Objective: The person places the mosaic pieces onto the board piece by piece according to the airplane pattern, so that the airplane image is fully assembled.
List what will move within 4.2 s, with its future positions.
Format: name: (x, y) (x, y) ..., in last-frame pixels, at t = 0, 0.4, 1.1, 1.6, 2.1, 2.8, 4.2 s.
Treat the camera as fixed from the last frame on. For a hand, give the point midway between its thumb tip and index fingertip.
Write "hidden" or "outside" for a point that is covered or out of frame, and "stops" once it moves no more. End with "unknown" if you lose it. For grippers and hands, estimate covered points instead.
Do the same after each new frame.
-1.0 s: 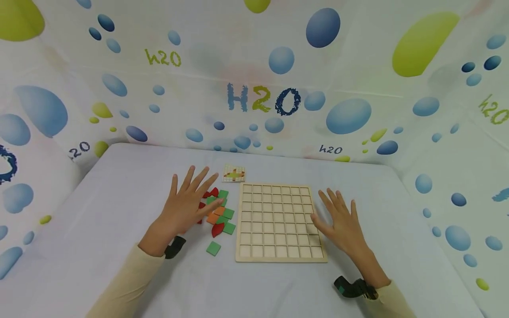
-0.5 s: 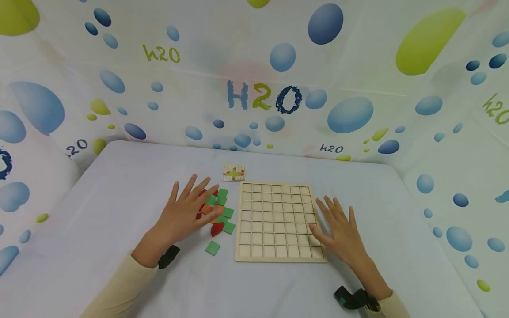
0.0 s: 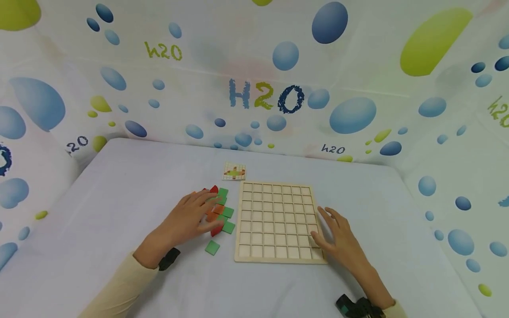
red quarter-circle mosaic tile: (216, 230) (216, 230) (218, 229) (219, 227) (219, 229) (218, 231) (237, 225)
left hand: (215, 213) (218, 229) (215, 231) (217, 230) (219, 230) (215, 236) (233, 228)

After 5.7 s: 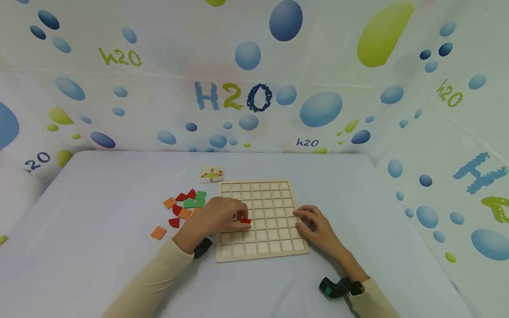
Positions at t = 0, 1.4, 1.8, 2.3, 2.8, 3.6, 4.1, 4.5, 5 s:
red quarter-circle mosaic tile: (246, 221) (266, 218) (273, 218) (281, 217) (287, 218) (288, 222) (291, 219) stops
left hand: (241, 225) (262, 221) (268, 221) (277, 220) (283, 220) (278, 221) (284, 219) stops

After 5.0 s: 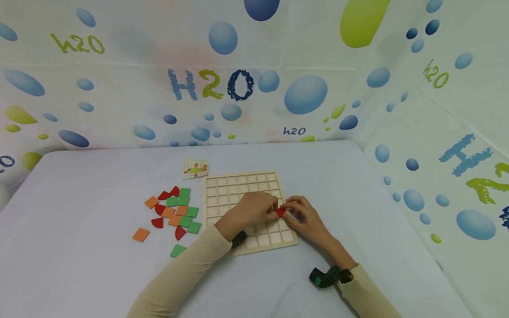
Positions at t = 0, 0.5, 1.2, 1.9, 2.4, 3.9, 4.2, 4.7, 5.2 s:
left hand: (270, 213) (264, 216) (257, 216) (245, 214) (232, 208) (196, 194) (190, 196) (181, 201) (177, 205)

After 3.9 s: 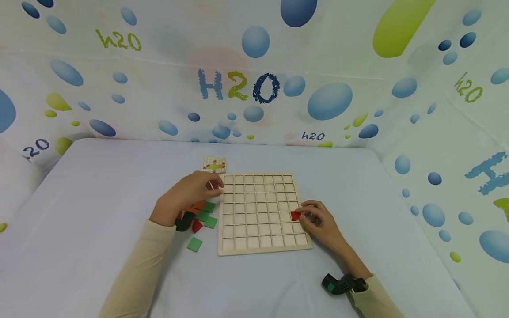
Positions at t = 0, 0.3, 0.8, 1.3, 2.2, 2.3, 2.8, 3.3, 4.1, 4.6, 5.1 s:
orange square mosaic tile: (200, 205) (200, 205) (200, 205) (200, 205) (201, 199) (201, 199) (200, 198) (200, 197) (205, 192) (209, 190) (213, 189)
left hand: (216, 192) (210, 193) (201, 197) (196, 201) (198, 199) (198, 200) (197, 199) (198, 198) (201, 193) (207, 191) (211, 190)

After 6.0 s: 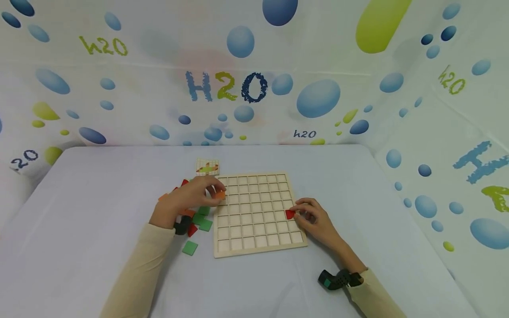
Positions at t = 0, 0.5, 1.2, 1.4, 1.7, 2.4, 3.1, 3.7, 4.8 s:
orange square mosaic tile: (220, 195) (231, 199) (246, 202) (251, 203) (256, 204) (269, 204) (280, 203) (285, 203) (288, 205)
left hand: (217, 197) (228, 201) (243, 203) (248, 204) (253, 205) (267, 205) (278, 203) (281, 203) (282, 205)

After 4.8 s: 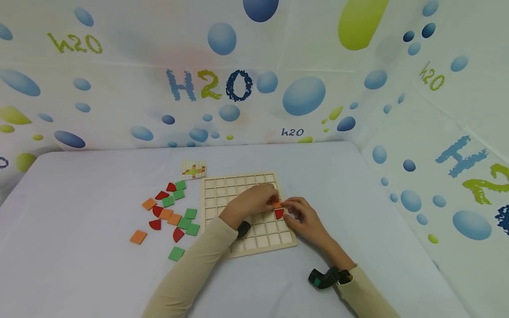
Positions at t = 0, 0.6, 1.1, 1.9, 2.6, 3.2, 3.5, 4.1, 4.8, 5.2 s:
left hand: (270, 205) (269, 205) (266, 205) (255, 206) (237, 203) (222, 202) (212, 202) (192, 199) (173, 191) (165, 191)

